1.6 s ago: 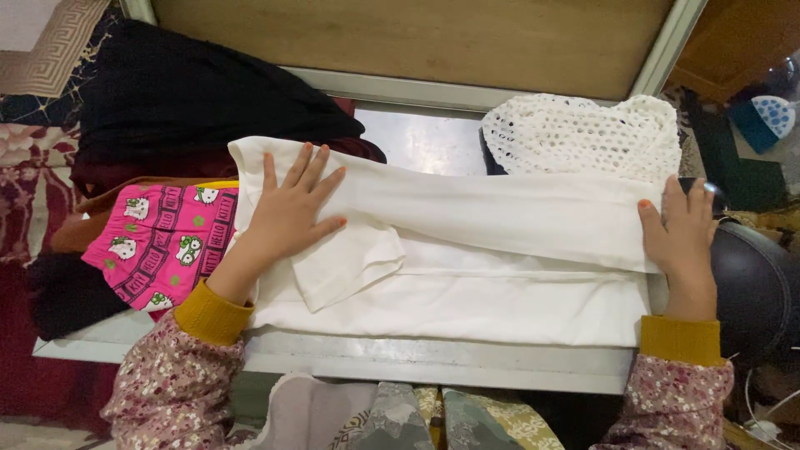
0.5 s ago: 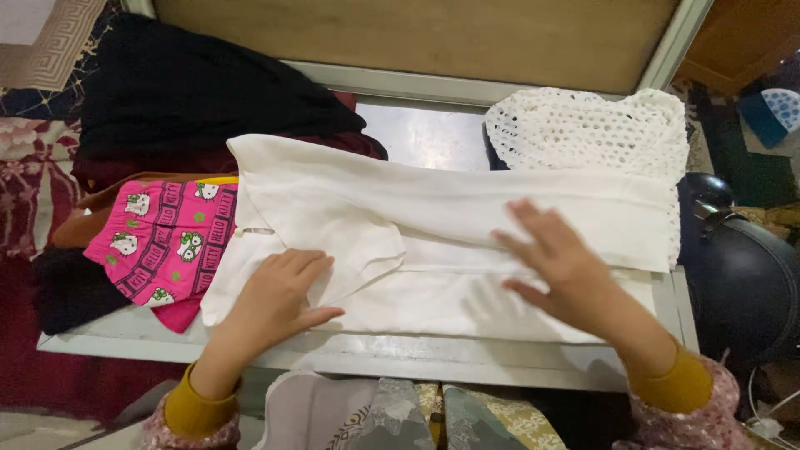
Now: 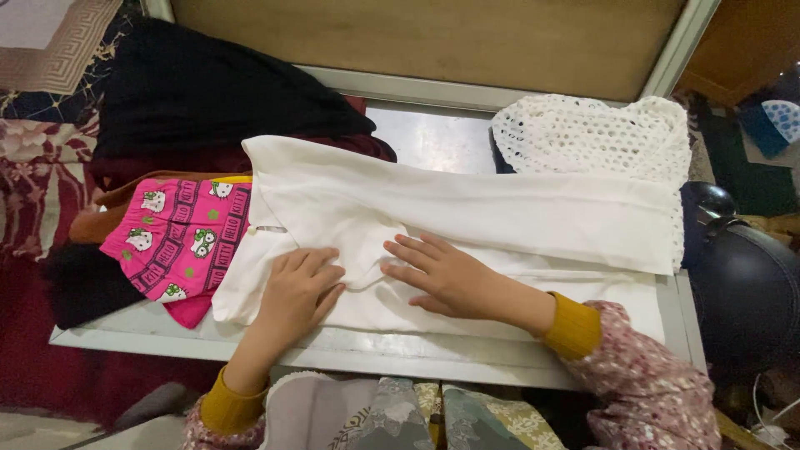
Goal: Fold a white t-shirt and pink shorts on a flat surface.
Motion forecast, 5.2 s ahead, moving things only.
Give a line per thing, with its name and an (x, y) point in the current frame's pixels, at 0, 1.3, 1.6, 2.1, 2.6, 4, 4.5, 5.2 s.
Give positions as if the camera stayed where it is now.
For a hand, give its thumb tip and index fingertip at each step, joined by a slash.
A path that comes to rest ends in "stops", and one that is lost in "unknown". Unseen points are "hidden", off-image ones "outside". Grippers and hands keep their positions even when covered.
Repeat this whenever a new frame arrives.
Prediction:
left hand: (341, 288)/(341, 276) (346, 296)/(337, 271) (335, 278)/(332, 272) (347, 303)/(334, 271) (313, 275)/(319, 270) (357, 233)/(353, 178) (349, 238)/(351, 188) (345, 261)/(345, 215)
right hand: (413, 300)/(387, 268) (406, 278)/(392, 248) (407, 273)/(395, 250) (416, 257)/(415, 254) (412, 254)/(406, 255) (562, 224)/(579, 179) (591, 262)/(621, 219) (636, 305)/(654, 283)

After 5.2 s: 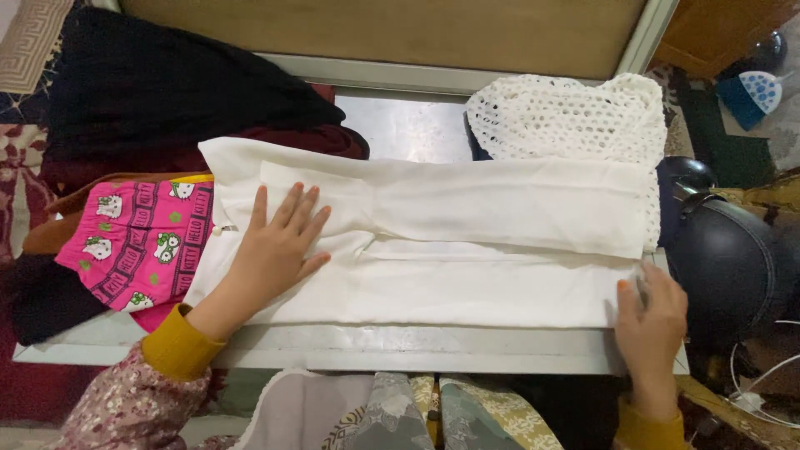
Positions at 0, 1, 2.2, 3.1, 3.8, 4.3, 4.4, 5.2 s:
white t-shirt with sequin flag: (422, 238) (430, 243) (424, 242) (385, 236) stops
left hand: (329, 255)/(327, 208) (333, 247)/(334, 219) (344, 259)/(352, 224) (476, 181)/(474, 155) (468, 303)/(473, 256) (471, 309)/(463, 307) (478, 309)/(465, 303) (470, 297)/(470, 294)
right hand: (621, 286)/(638, 263) (619, 251)/(637, 268) (620, 236)/(620, 207) (531, 171)/(537, 161) (525, 321)/(531, 287) (515, 329)/(526, 315) (511, 332)/(526, 313) (550, 323)/(543, 320)

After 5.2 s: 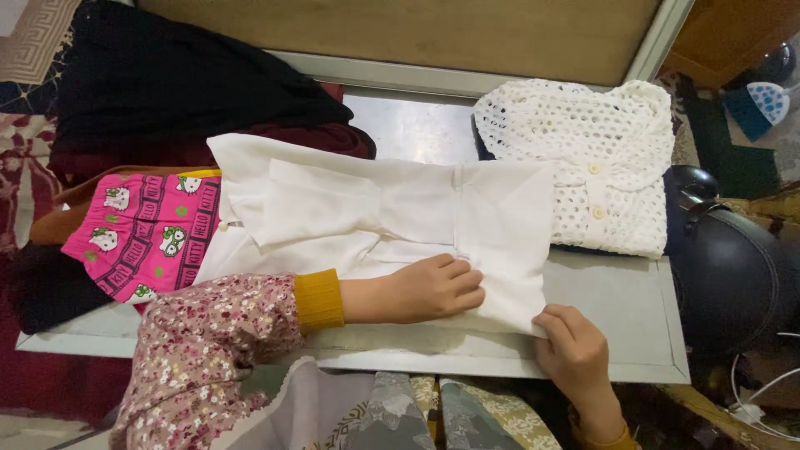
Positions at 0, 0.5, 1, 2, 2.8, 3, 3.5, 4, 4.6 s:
left hand: (467, 297)/(467, 294) (454, 303)/(456, 298) (467, 301)/(482, 242) (469, 311)/(481, 234) stops
right hand: (547, 324)/(540, 321) (535, 336)/(529, 325) (478, 297)/(487, 247) (465, 257)/(472, 208) (497, 238)/(522, 189) (515, 230)/(555, 185) (509, 236)/(537, 192) (512, 238)/(543, 192) (536, 221)/(558, 189)

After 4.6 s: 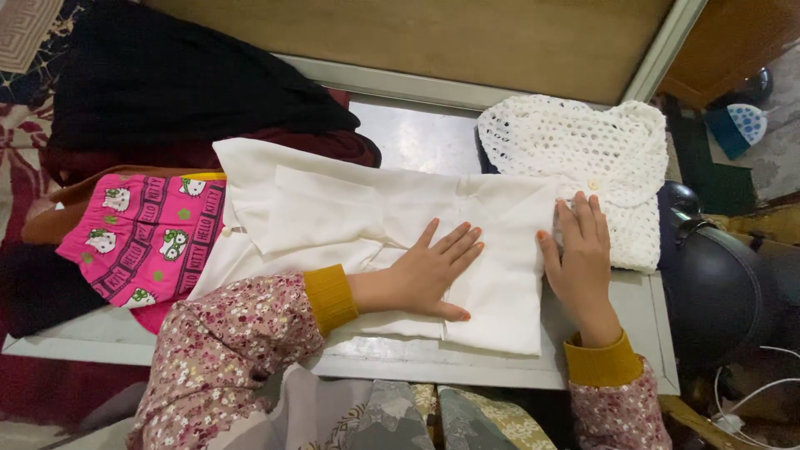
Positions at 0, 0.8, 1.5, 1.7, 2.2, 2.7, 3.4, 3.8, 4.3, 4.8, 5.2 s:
white t-shirt with sequin flag: (379, 247) (376, 248) (375, 246) (375, 242) (374, 240) (370, 233) (314, 234) (316, 245) (323, 243) (331, 238) (411, 230)
left hand: (471, 318)/(480, 247) (467, 298)/(477, 244) (526, 256)/(519, 254) (525, 253)/(522, 253) (533, 262)/(526, 251) (492, 240)/(522, 226) (240, 223)/(263, 180) (239, 244)/(242, 189) (262, 239)/(241, 223) (259, 225)/(254, 224) (343, 234)/(342, 195)
right hand: (538, 233)/(560, 202) (540, 306)/(561, 275) (512, 306)/(530, 282) (518, 302)/(542, 279) (521, 305)/(532, 304) (490, 315)/(500, 281) (273, 314)/(248, 280) (352, 255)/(346, 234) (384, 202)/(395, 199) (393, 198)/(407, 167) (467, 171)/(475, 126)

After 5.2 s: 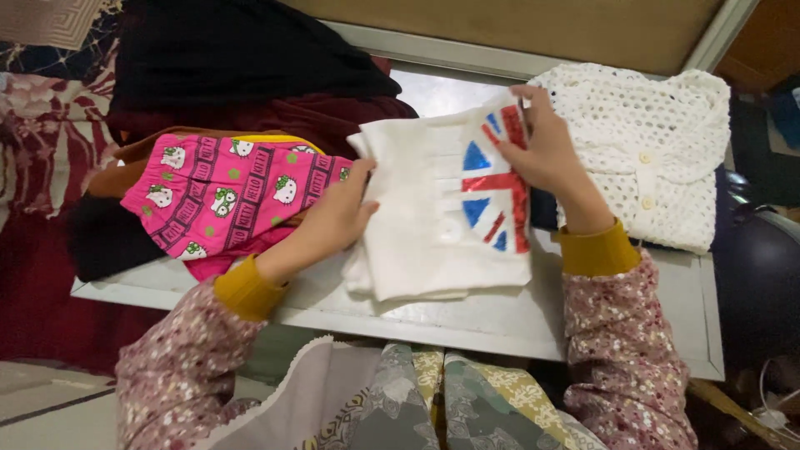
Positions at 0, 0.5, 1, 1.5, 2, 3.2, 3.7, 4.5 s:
white t-shirt with sequin flag: (441, 204) (462, 198) (460, 195) (462, 203) (458, 202) (448, 208) stops
left hand: (372, 206)/(373, 166) (411, 267)/(412, 230) (411, 270)/(408, 266) (403, 288)/(399, 278) (435, 273)/(427, 207) (430, 194)/(413, 138) (404, 180)/(386, 121) (433, 232)/(429, 157)
right hand: (503, 143)/(513, 95) (512, 212)/(508, 163) (462, 281)/(461, 272) (471, 293)/(464, 282) (428, 280)/(421, 225) (426, 215)/(422, 171) stops

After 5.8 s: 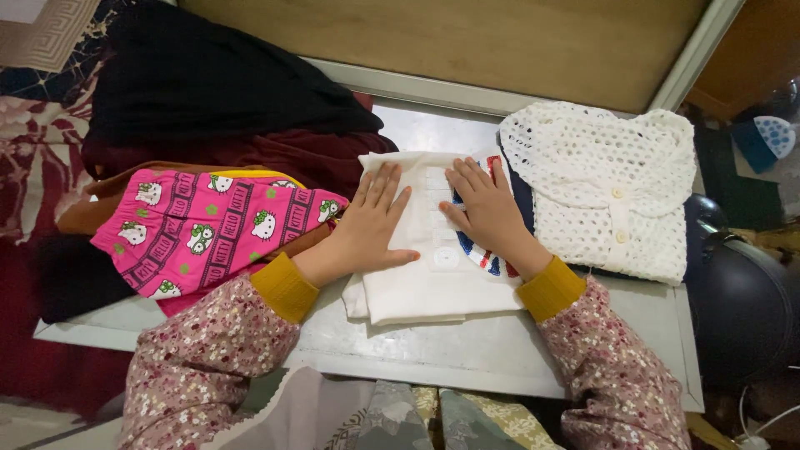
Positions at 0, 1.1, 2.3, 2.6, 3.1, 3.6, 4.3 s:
white t-shirt with sequin flag: (436, 235) (437, 239) (438, 235) (439, 235) (438, 236) (430, 242) (479, 174)
left hand: (420, 256)/(408, 187) (420, 252)/(402, 189) (423, 259)/(420, 197) (422, 259)/(420, 198) (405, 238)/(407, 205) (366, 225)/(401, 236) (389, 213)/(437, 219)
right hand: (438, 205)/(447, 171) (438, 204)/(447, 172) (488, 207)/(522, 216) (489, 207)/(502, 205) (479, 221)/(483, 187) (443, 271)/(432, 209) (480, 274)/(434, 255)

